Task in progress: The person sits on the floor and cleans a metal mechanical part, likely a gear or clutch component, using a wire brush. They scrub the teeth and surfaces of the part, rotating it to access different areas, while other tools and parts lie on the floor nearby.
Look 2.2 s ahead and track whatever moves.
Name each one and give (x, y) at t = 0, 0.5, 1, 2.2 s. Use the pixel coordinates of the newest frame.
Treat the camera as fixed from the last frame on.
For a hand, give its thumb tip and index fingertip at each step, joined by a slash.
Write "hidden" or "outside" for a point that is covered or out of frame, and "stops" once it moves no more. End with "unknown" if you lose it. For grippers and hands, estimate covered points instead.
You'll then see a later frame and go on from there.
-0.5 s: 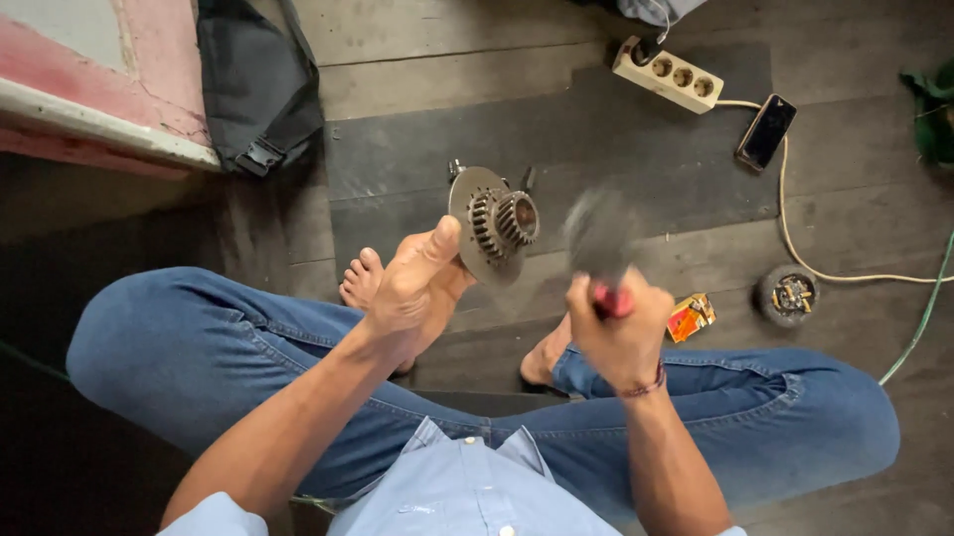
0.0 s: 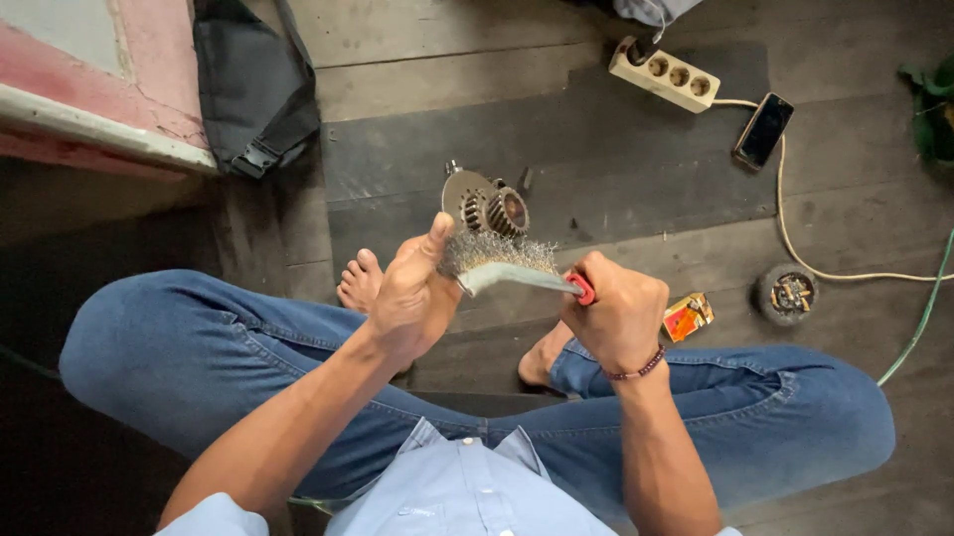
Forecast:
metal gear assembly with disc: (483, 211) (451, 192) (443, 189) (477, 202)
wire brush with red handle: (522, 272) (529, 261) (549, 246) (537, 264)
left hand: (441, 209)/(499, 225) (389, 194)/(451, 178) (386, 189)/(451, 169) (450, 228)/(481, 214)
right hand: (573, 285)/(575, 288) (580, 276)/(590, 272) (597, 270)/(611, 267) (566, 282)/(574, 284)

